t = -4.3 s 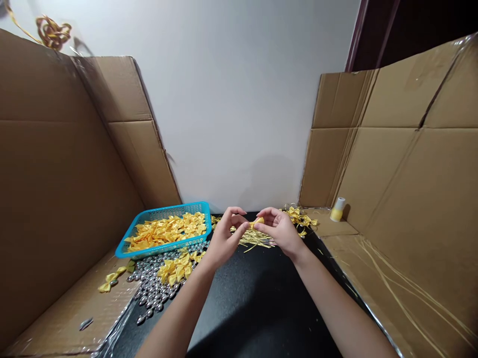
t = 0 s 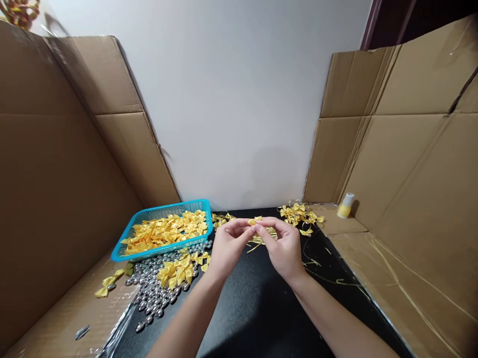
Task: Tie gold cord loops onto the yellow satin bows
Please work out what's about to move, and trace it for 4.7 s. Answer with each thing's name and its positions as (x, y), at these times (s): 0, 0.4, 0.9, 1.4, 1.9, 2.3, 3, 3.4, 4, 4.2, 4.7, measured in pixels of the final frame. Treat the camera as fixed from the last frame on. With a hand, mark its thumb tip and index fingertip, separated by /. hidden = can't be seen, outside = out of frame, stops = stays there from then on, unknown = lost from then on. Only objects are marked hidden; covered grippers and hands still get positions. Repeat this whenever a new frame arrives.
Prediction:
yellow satin bow: (254, 222) (246, 217) (249, 220) (251, 223) (254, 222) (253, 220) (251, 228) (254, 235) stops
thin gold cord: (340, 282) (338, 284) (338, 282) (342, 280) (353, 291) (349, 283) (347, 284) (346, 290) (346, 287) (347, 286) (344, 284)
left hand: (261, 226)/(257, 225) (254, 222)/(250, 226) (254, 225)/(248, 228) (256, 228)/(249, 230) (249, 232)/(258, 234) (259, 226)/(258, 228) (251, 229)/(244, 232) (254, 237)/(250, 239) (254, 235)/(248, 240) stops
right hand: (257, 226)/(254, 225) (267, 220)/(264, 223) (262, 233)/(270, 254) (272, 227)/(274, 245) (260, 225)/(257, 233) (261, 230)/(256, 240) (264, 236)/(264, 249) (260, 239)/(262, 259) (259, 240)/(262, 261) (259, 240)/(260, 261) (257, 242)/(256, 259)

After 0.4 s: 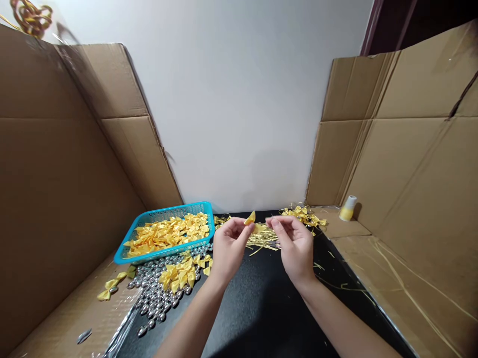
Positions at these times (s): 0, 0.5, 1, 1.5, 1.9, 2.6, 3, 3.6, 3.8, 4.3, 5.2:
yellow satin bow: (249, 220) (253, 223) (254, 226) (257, 225) (257, 222) (255, 230) (258, 238) stops
thin gold cord: (344, 288) (343, 286) (347, 284) (359, 295) (354, 287) (353, 288) (352, 294) (352, 291) (352, 290) (350, 287) (349, 287)
left hand: (257, 224)/(253, 229) (257, 228)/(252, 231) (259, 231)/(252, 233) (253, 234)/(262, 237) (262, 229)/(261, 230) (255, 232)/(248, 235) (258, 239)/(254, 241) stops
right hand: (270, 222)/(267, 225) (266, 236)/(274, 257) (276, 230)/(278, 248) (264, 228)/(261, 236) (264, 232)/(260, 243) (268, 239)/(268, 252) (264, 242)/(267, 262) (263, 242)/(266, 264) (263, 242)/(264, 264) (261, 244)/(260, 262) (261, 241)/(260, 257)

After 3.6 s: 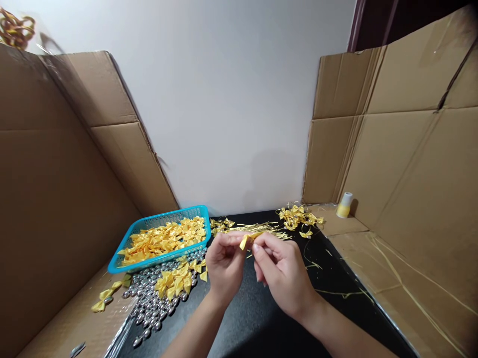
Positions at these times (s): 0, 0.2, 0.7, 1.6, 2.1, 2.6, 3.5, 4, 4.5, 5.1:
yellow satin bow: (247, 240) (248, 240) (247, 242) (248, 238) (250, 244) (248, 250) (244, 236) (246, 235) stops
thin gold cord: (342, 293) (343, 292) (340, 289) (339, 289) (338, 290) (329, 289) stops
left hand: (248, 242)/(242, 246) (247, 242)/(243, 246) (246, 244)/(241, 249) (249, 242)/(242, 247) (242, 249)/(247, 251) (240, 265)/(249, 263) (246, 238)/(237, 248) (249, 239)/(242, 247) (241, 246)/(244, 248) (248, 243)/(244, 251)
right hand: (254, 246)/(257, 268) (253, 246)/(255, 268) (251, 248)/(250, 266) (251, 244)/(251, 261) (250, 248)/(250, 264) (247, 253)/(247, 259) (252, 246)/(249, 249) (253, 244)/(252, 248) (253, 247)/(252, 250) (253, 247)/(253, 252)

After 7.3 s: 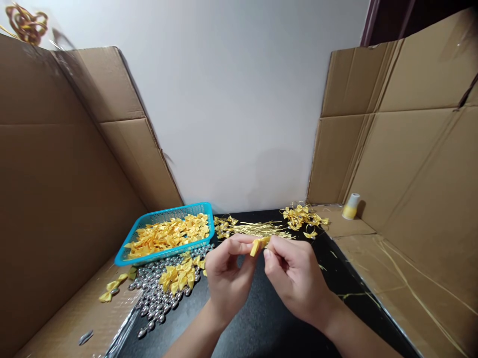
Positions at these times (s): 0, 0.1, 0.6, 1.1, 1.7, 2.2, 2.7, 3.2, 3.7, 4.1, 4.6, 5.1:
yellow satin bow: (258, 245) (258, 244) (260, 248) (262, 257) (261, 254) (262, 254) (261, 256) (260, 253) (263, 256) (256, 254) (261, 254) (267, 259)
thin gold cord: (347, 295) (347, 295) (347, 296) (344, 294) (348, 295) (352, 296) (348, 296) (349, 295) (351, 298) (351, 299) (281, 318) (273, 320)
left hand: (257, 250)/(258, 255) (257, 250)/(258, 256) (256, 259)/(261, 264) (261, 266)/(264, 269) (263, 262)/(259, 270) (266, 262)/(256, 272) (265, 260)/(255, 274) (263, 256)/(254, 269) (261, 263)/(265, 275) (253, 262)/(253, 272) (259, 261)/(260, 273) (264, 260)/(269, 272)
right hand: (269, 251)/(286, 274) (269, 251)/(286, 273) (269, 256)/(273, 283) (268, 264)/(266, 282) (269, 265)/(267, 283) (271, 265)/(273, 289) (271, 265)/(273, 287) (269, 261)/(281, 284) (271, 262)/(272, 285) (266, 285)/(265, 285) (260, 258)/(274, 244) (266, 249)/(269, 255)

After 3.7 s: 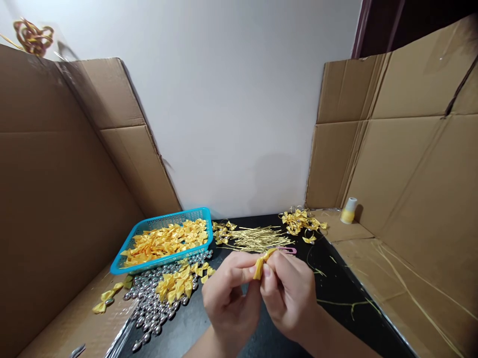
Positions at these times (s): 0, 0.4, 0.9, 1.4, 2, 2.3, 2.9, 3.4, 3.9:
yellow satin bow: (261, 263) (251, 263) (257, 262) (267, 266) (256, 255) (254, 256) (262, 255) (268, 251) (275, 278)
thin gold cord: (348, 304) (348, 305) (279, 326) (272, 328) (270, 325) (271, 322) (281, 302) (333, 221) (350, 239)
left hand: (259, 270)/(263, 282) (252, 269)/(251, 279) (258, 267)/(258, 280) (262, 267)/(267, 278) (253, 257)/(260, 268) (251, 252)/(258, 264) (257, 253)/(259, 268) (260, 250)/(260, 263) (269, 283)/(268, 289)
right hand: (269, 269)/(271, 292) (264, 292)/(263, 293) (258, 265)/(272, 250) (264, 256)/(267, 262) (260, 245)/(258, 246) (260, 242)/(258, 251) (289, 215)/(289, 216) (402, 183)/(421, 188) (438, 187)/(458, 191)

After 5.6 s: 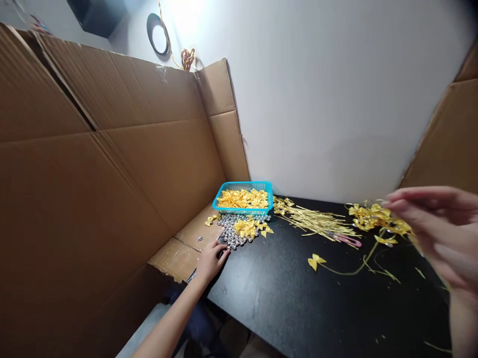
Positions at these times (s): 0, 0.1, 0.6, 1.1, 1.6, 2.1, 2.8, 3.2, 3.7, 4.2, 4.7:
yellow satin bow: (316, 262) (316, 262) (316, 262) (316, 262) (316, 262) (316, 262) (324, 263) (329, 267) (316, 269) (310, 265) (313, 270)
thin gold cord: (364, 264) (353, 271) (325, 262) (323, 277) (332, 283) (324, 285) (329, 220) (337, 204) (328, 218) (345, 242) (343, 229)
small silver bell: hidden (228, 249) (230, 254) (292, 236) (312, 243) (314, 234) (363, 203) (332, 266) (327, 278) (315, 267) (315, 270)
left hand: (229, 249)/(228, 249) (229, 250)/(229, 252) (235, 249)/(231, 252) (292, 237)/(289, 220) (318, 257)/(313, 237) (317, 240)/(317, 227) (327, 173)/(317, 180) (344, 134)/(336, 141) (352, 158)/(339, 163) (313, 256)/(304, 254) (310, 265)/(309, 265)
right hand: (385, 207)/(398, 199) (369, 212)/(380, 203) (322, 225)/(327, 220) (317, 239)/(311, 241) (333, 251)/(321, 258) (318, 237)/(322, 237) (360, 209)/(362, 201) (356, 172)/(344, 164) (333, 162)/(331, 167) (348, 204)/(351, 205) (367, 185)/(372, 194)

